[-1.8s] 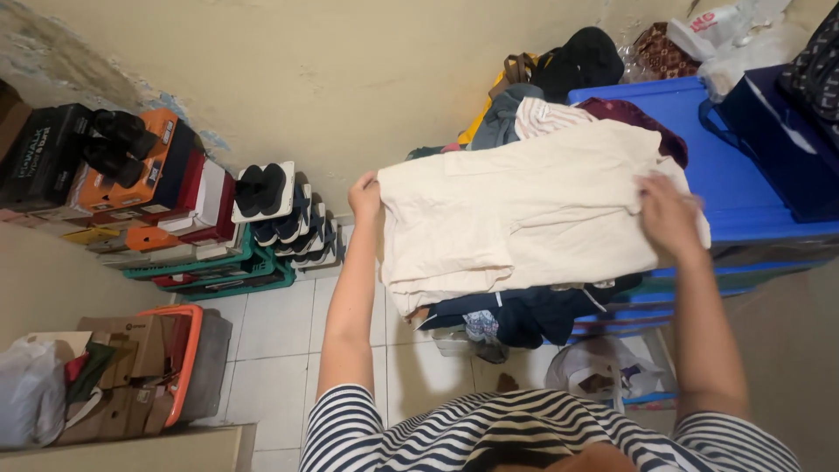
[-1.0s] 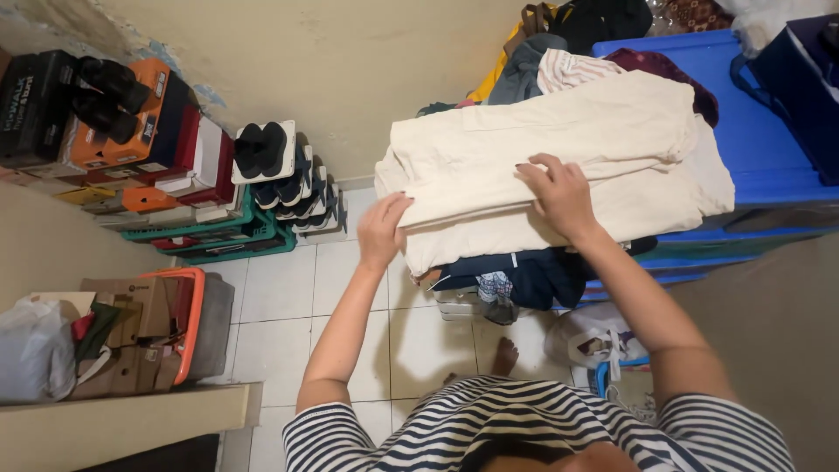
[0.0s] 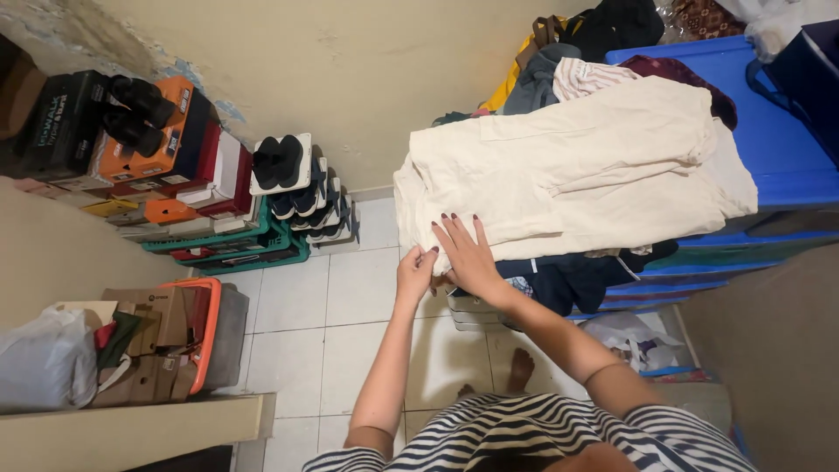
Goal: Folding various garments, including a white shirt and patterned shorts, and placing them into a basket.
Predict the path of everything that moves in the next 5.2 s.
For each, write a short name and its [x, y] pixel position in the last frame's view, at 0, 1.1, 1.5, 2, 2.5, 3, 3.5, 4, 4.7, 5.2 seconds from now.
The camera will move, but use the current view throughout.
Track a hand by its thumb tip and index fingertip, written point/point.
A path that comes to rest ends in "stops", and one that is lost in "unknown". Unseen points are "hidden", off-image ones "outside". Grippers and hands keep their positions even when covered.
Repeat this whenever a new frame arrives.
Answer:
cream button-up shirt: [566, 173] [684, 123] [673, 167] [695, 155] [781, 151] outside outside outside [818, 92] outside
white shorts with blue floral print: hidden hidden hidden hidden hidden hidden [651, 111] [559, 113] [542, 109] [517, 106]
maroon patterned garment: [682, 76] [682, 76] [682, 76] [682, 76] [682, 76] [676, 107] [657, 80] [573, 115] [550, 108] [556, 129]
white and pink striped garment: [587, 77] [587, 77] [587, 77] [587, 77] [587, 77] [587, 77] [587, 77] [587, 77] [587, 77] [607, 220]
left hand: [434, 250]/[433, 263] [615, 100]/[632, 85] [658, 157]/[666, 123] [530, 145]/[516, 137] [656, 204]/[651, 184] [670, 179]/[704, 115] [639, 97]/[645, 84] [517, 108]/[526, 100] [502, 111]/[513, 104] [462, 109]/[486, 93]
right hand: [448, 269]/[435, 224] [706, 194]/[697, 168] [693, 226]/[690, 211] [598, 194]/[650, 168] [626, 228]/[670, 191] outside outside outside [696, 204]/[682, 167] [528, 219]/[534, 169]

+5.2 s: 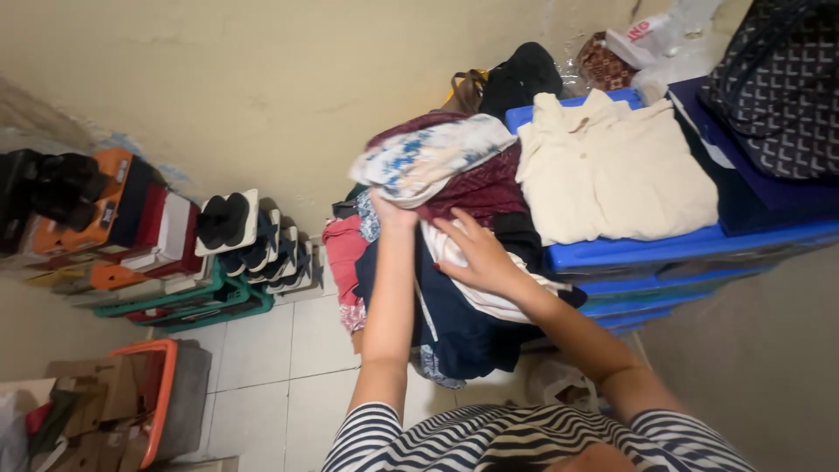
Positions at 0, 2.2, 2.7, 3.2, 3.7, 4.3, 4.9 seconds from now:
white shorts with blue floral print: [430, 157] [460, 200] [452, 226] [519, 217] [654, 198] [524, 297] [640, 394]
maroon patterned garment: [465, 177] [380, 191] [367, 197] [392, 191] stops
white and pink striped garment: [488, 273] outside stops
left hand: [379, 165]/[399, 148] [349, 169]/[344, 167] [413, 180]/[394, 162] [431, 188]/[429, 179] [563, 257]/[557, 196] [511, 237]/[542, 240] [621, 406]/[627, 353]
right hand: [439, 268]/[439, 220] [523, 53]/[508, 42] [510, 173]/[510, 154] unknown

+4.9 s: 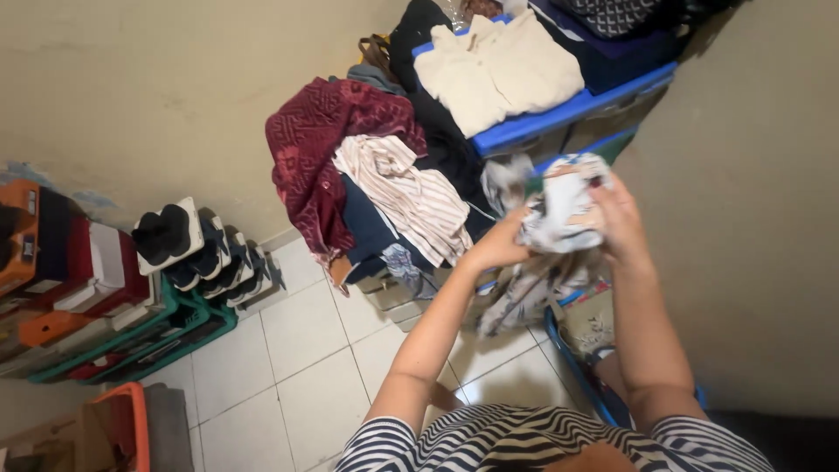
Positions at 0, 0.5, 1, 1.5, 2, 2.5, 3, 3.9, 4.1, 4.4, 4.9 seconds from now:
white shorts with blue floral print: [551, 229] [525, 241] [519, 246] [507, 239] [508, 246] [517, 243] [514, 240] [500, 252] [522, 268] [528, 261] [540, 250]
left hand: [542, 248]/[537, 208] [504, 176]/[514, 171] [517, 211]/[509, 192] [466, 192]/[463, 208] [481, 206]/[458, 208] [435, 189]/[447, 179] [442, 172]/[450, 168] [445, 168]/[457, 166] [509, 189]/[514, 171] [531, 192]/[542, 137] [503, 217]/[502, 195]
right hand: [590, 188]/[584, 166] [544, 192]/[539, 191] [529, 175]/[519, 167] [548, 168]/[553, 163] [565, 198]/[567, 186] [621, 175]/[616, 146] [590, 196]/[596, 160] [574, 270]/[540, 265] [557, 254]/[534, 242] [547, 201]/[554, 146] [541, 171]/[538, 160]

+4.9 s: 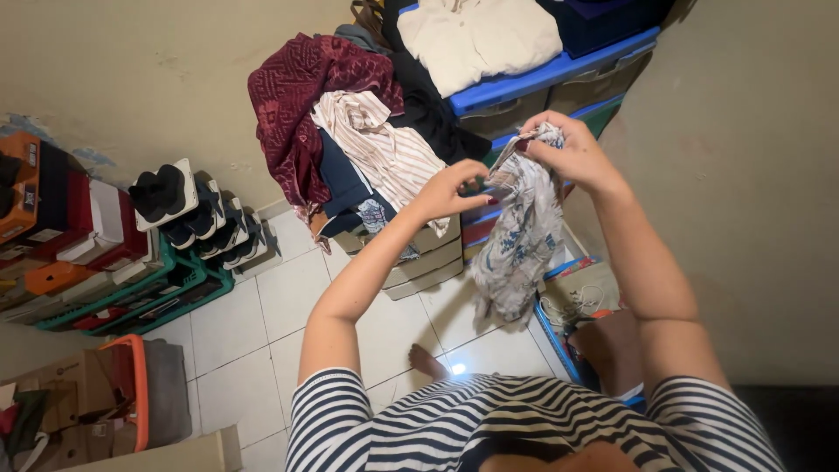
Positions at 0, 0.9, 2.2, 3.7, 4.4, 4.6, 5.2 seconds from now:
white shorts with blue floral print: [522, 229] [540, 171] [528, 235] [539, 250] [530, 239] [495, 256] [487, 221]
left hand: [487, 196]/[488, 172] [456, 251]/[464, 244] [489, 192]/[518, 205] [555, 183]/[556, 185] [525, 241]/[554, 254] [539, 240]/[567, 255] [490, 216]/[511, 231]
right hand: [525, 148]/[524, 137] [593, 101]/[581, 81] [568, 208]/[555, 206] [569, 239]/[564, 222] [493, 219]/[492, 227] [448, 250]/[446, 261] [498, 177]/[486, 180]

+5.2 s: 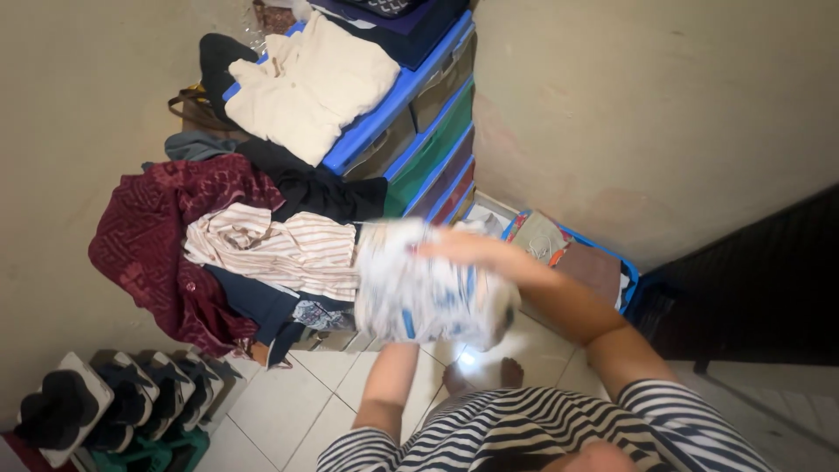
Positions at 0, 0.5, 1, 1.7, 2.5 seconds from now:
white shorts with blue floral print: [430, 288] [434, 309] [466, 293] [636, 266] [679, 234]
left hand: [429, 277]/[455, 277] [386, 310]/[407, 310] [477, 275]/[487, 273] [519, 278]/[524, 278] [581, 255]/[576, 248]
right hand: [414, 252]/[405, 255] [484, 273]/[471, 274] [498, 282]/[484, 280] [647, 263]/[648, 258] [691, 230]/[697, 225]

